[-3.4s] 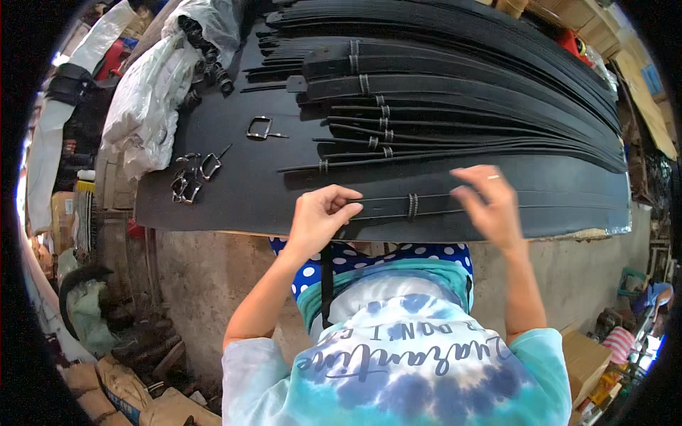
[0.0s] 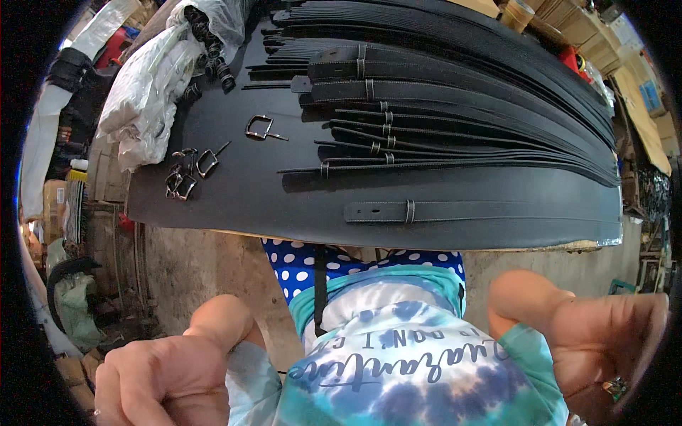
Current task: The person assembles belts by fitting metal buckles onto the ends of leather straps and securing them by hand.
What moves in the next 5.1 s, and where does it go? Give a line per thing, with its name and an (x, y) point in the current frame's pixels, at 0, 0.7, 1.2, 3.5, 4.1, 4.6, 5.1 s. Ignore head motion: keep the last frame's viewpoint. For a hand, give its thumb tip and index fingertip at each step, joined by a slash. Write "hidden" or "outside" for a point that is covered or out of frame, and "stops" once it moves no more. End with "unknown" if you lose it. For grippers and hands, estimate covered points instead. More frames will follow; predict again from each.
right hand: (607, 297)/(597, 312) (416, 228)/(416, 196) (602, 378)/(622, 339) (612, 377)/(631, 337) (392, 223)/(393, 196) (392, 226)/(392, 202) (389, 228)/(388, 203)

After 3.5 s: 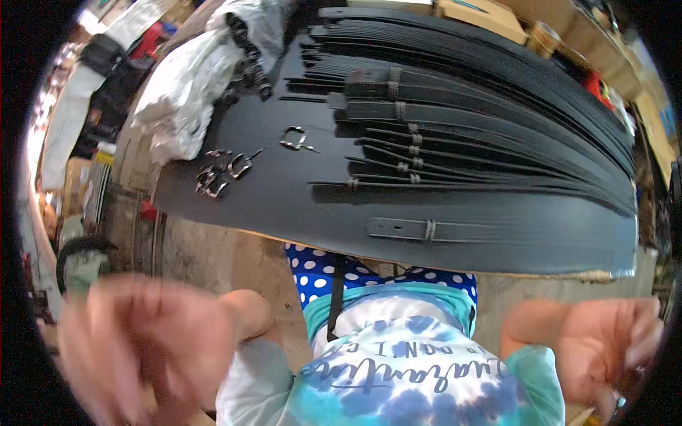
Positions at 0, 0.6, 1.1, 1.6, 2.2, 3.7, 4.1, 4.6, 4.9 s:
black leather strap with white stitching: (501, 235) (501, 235) (501, 235) (501, 235) (506, 233) (509, 218) (514, 219) (519, 223) (518, 223)
silver metal pin buckle: (294, 137) (297, 137) (290, 139) (286, 142) (272, 148) (333, 178) (362, 187) (380, 208) (380, 210)
left hand: (103, 358)/(99, 350) (291, 131)/(279, 137) (279, 132)/(272, 133) (275, 137)/(273, 135) (263, 142)/(259, 140) (340, 175)/(339, 165) (369, 197)/(368, 179) (376, 205)/(386, 201) (394, 222)/(391, 189)
right hand: (605, 395)/(626, 356) (412, 240)/(415, 215) (411, 243)/(412, 221) (408, 244)/(409, 221) (409, 245)/(413, 225) (422, 213)/(433, 173) (413, 231)/(424, 199) (409, 242)/(408, 213) (405, 235)/(401, 213)

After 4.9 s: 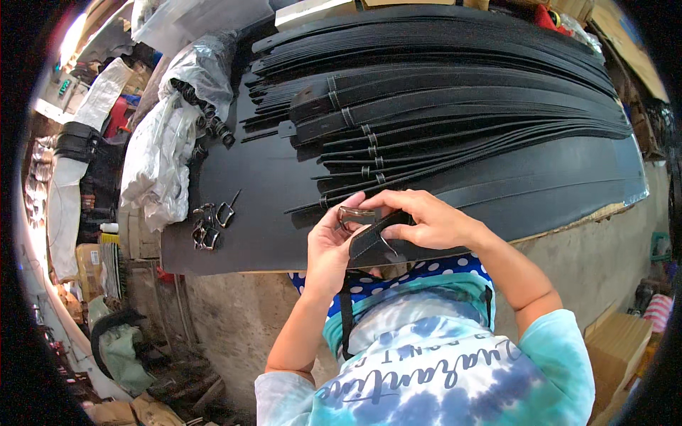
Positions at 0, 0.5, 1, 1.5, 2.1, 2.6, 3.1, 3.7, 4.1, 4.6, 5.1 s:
black leather strap with white stitching: (497, 191) (495, 191) (499, 195) (497, 198) (496, 189) (501, 189) (505, 185) (503, 187) (511, 189) (507, 184) (511, 184)
silver metal pin buckle: (357, 219) (357, 226) (376, 236) (388, 246) (370, 215) (371, 213) (376, 225) (373, 225) (380, 234) (380, 226) (368, 242)
left hand: (371, 228)/(361, 196) (341, 225)/(352, 222) (359, 235)/(362, 234) (383, 241)/(386, 233) (381, 228)/(377, 212) (373, 212)/(371, 205) (364, 218)/(370, 223) (367, 222)/(371, 224) (370, 229)/(371, 231) (384, 235)/(379, 205) (397, 239)/(392, 221)
right hand: (386, 237)/(376, 217) (382, 233)/(381, 220) (398, 250)/(397, 240) (401, 272)/(403, 260) (395, 220)/(398, 210) (402, 227)/(416, 215) (416, 227)/(429, 212) (414, 231)/(428, 216) (416, 239)/(424, 202) (414, 232)/(419, 216) (429, 238)/(418, 211)

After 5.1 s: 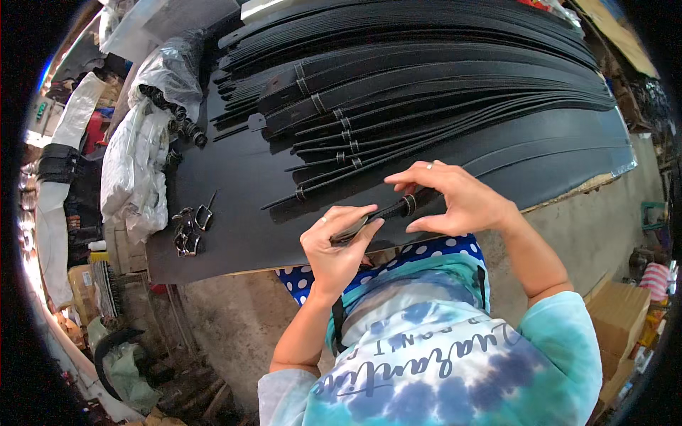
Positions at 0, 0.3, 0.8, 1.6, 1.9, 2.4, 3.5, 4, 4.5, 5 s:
black leather strap with white stitching: (494, 160) (495, 159) (500, 159) (432, 206) (449, 195) (449, 206) stops
silver metal pin buckle: (350, 231) (365, 250) (363, 248) (335, 231) (342, 234) stops
black leather strap with white stitching: (437, 140) (437, 140) (437, 140) (437, 140) (437, 140) (437, 140) (450, 134) (463, 128) (450, 147) (447, 145)
silver metal pin buckle: (202, 217) (202, 217) (202, 217) (202, 217) (202, 217) (206, 220) (222, 227) (247, 222) (273, 211) (276, 219)
left hand: (380, 224)/(373, 207) (387, 234)/(387, 221) (385, 237)/(383, 223) (341, 221)/(332, 214) (216, 222)/(197, 210) (216, 229)/(201, 218) (232, 230)/(224, 225) (238, 227)/(245, 209) (271, 214)/(269, 208) (285, 227)/(276, 213)
right hand: (413, 221)/(399, 194) (422, 216)/(408, 201) (410, 228)/(397, 215) (499, 201)/(492, 172) (489, 191)/(484, 168) (424, 223)/(410, 208) (290, 223)/(286, 209) (296, 240)/(286, 225) (313, 223)/(309, 212) (315, 231)/(313, 214)

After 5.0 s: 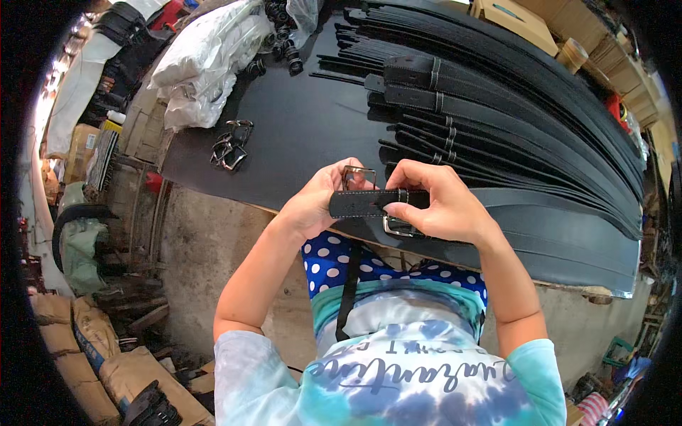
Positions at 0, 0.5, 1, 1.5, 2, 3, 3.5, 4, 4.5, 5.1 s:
black leather strap with white stitching: (509, 197) (512, 195) (514, 194) (527, 198) (524, 194) (531, 197) stops
silver metal pin buckle: (359, 179) (375, 180) (378, 178) (406, 188) (396, 157) (384, 163) (393, 176) (396, 188) (396, 192) (391, 198)
left hand: (364, 191)/(356, 173) (370, 175)/(368, 176) (349, 163)/(360, 178) (386, 181)/(399, 185) (379, 166)/(378, 145) (386, 160)/(385, 149) (383, 163)/(389, 173) (376, 176)/(381, 187) (375, 179)/(377, 192) (398, 211)/(397, 176)
right hand: (392, 210)/(397, 193) (390, 208)/(389, 196) (399, 197)/(397, 190) (424, 208)/(418, 203) (411, 183)/(420, 177) (423, 205)/(433, 192) (431, 200)/(438, 194) (436, 205)/(443, 196) (434, 208)/(434, 176) (427, 204)/(428, 193)

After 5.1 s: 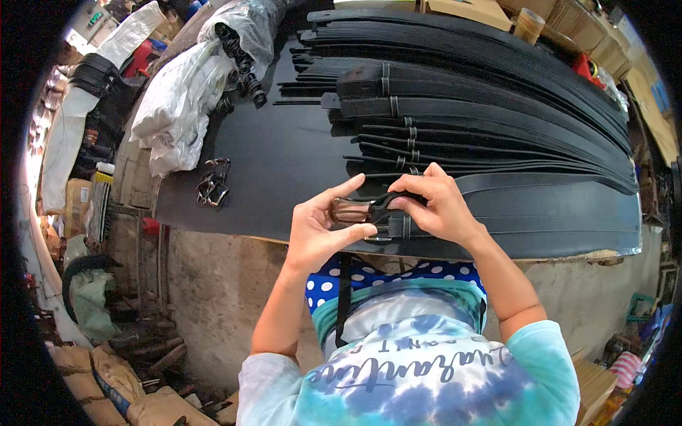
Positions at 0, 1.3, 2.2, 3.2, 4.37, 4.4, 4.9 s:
black leather strap with white stitching: (505, 180) (507, 175) (505, 181) (504, 182) (479, 212) (479, 209) (477, 205)
silver metal pin buckle: (351, 210) (351, 227) (350, 225) (346, 209) (364, 205) (362, 206) (374, 203)
left hand: (367, 219)/(361, 186) (375, 224)/(379, 209) (378, 223)/(383, 207) (380, 206)/(376, 194) (376, 201)/(373, 191) (375, 201)/(371, 190) (238, 197)/(231, 193)
right hand: (397, 207)/(396, 196) (403, 227)/(388, 203) (400, 231)/(396, 214) (398, 236)/(410, 215) (589, 216)/(584, 191) (589, 214)/(584, 191) (556, 185)/(553, 175)

